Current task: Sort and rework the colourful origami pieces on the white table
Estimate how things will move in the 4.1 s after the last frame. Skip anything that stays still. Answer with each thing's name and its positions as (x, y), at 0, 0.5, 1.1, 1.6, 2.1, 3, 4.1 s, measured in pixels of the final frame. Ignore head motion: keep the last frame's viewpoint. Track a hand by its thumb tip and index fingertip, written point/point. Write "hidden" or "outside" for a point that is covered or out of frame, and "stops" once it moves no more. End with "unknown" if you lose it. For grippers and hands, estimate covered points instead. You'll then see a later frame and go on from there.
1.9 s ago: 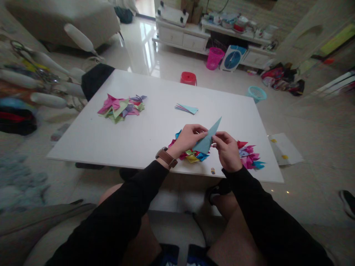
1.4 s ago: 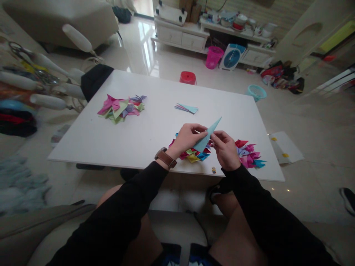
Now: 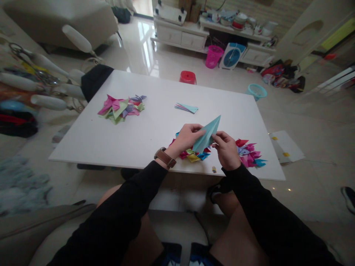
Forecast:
light blue paper airplane: (207, 137) (207, 138) (205, 137) (206, 140) (204, 133) (194, 108) (188, 108)
left hand: (207, 131)/(208, 135) (202, 129)/(202, 132) (207, 133)/(207, 135) (207, 132)/(206, 134) (202, 126)/(200, 127) (192, 125)/(193, 123) (178, 114)/(178, 111)
right hand: (211, 134)/(212, 136) (216, 133)/(218, 136) (209, 135)/(211, 138) (206, 138)/(212, 137) (203, 142)/(208, 138) (199, 108)/(199, 109) (128, 124)/(124, 119)

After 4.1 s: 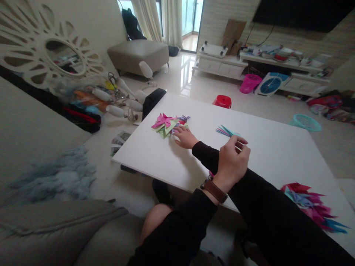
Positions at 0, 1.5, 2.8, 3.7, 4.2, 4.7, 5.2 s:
light green paper pinwheel: (168, 129) (240, 155) (245, 156) (249, 176) (250, 178) (251, 175) (251, 178)
left hand: (245, 148)/(248, 145) (261, 160)/(255, 159) (276, 164)/(261, 156) (278, 187)/(271, 180) (279, 187)/(273, 181) (285, 187)/(275, 177) (283, 190)/(276, 182)
right hand: (176, 141)/(172, 136) (264, 188)/(263, 191) (292, 179)/(292, 177) (302, 176)/(300, 173) (310, 178)/(305, 174) (307, 175)/(290, 179) (300, 176)/(295, 172)

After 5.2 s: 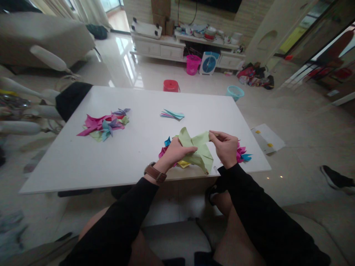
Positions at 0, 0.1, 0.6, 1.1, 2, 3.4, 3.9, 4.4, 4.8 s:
light green paper pinwheel: (196, 149) (196, 149) (196, 148) (194, 146) (194, 155) (194, 173) (195, 171) (193, 172) (191, 172)
left hand: (199, 149)/(197, 145) (199, 149)/(197, 145) (198, 148)/(195, 144) (194, 147)/(192, 144) (197, 156)/(196, 152) (196, 175)/(191, 170) (196, 173)/(191, 170) unknown
right hand: (208, 133)/(207, 132) (209, 134)/(208, 132) (209, 133)/(207, 132) (223, 124)/(220, 127) (214, 129)/(213, 132) (204, 138)/(206, 144) (197, 148)/(199, 153) stops

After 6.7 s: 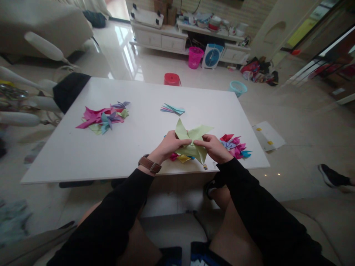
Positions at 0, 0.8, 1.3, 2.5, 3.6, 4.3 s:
left hand: (194, 142)/(192, 138) (194, 144)/(193, 137) (194, 143)/(193, 136) (192, 143)/(191, 133) (193, 143)/(189, 134) (193, 143)/(185, 127)

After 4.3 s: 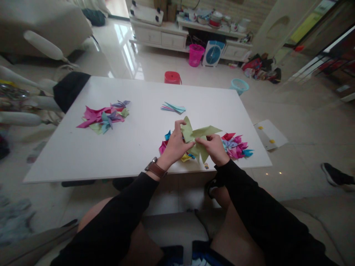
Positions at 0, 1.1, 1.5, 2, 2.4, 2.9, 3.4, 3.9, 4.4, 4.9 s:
left hand: (194, 142)/(186, 126) (192, 140)/(188, 134) (194, 141)/(189, 134) (191, 139)/(189, 134) (193, 141)/(189, 134) (192, 142)/(190, 134) (191, 141)/(190, 134) (190, 138)/(188, 133) (190, 139)/(188, 133) (195, 143)/(191, 133)

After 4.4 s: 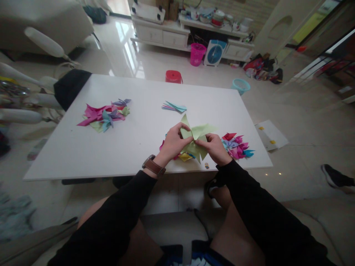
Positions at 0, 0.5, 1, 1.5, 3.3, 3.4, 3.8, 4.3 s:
light green paper pinwheel: (195, 138) (196, 138) (196, 138) (197, 138) (218, 113) (217, 113) stops
left hand: (191, 138)/(189, 132) (195, 143)/(192, 132) (194, 140)/(191, 133) (195, 141)/(191, 133) (185, 135)/(188, 133) (185, 135)/(188, 133) (177, 130)/(180, 127) (135, 110)/(135, 107)
right hand: (193, 142)/(195, 141) (194, 140)/(196, 141) (200, 136)/(201, 140) (195, 140)/(195, 136) (225, 105)/(228, 106) unknown

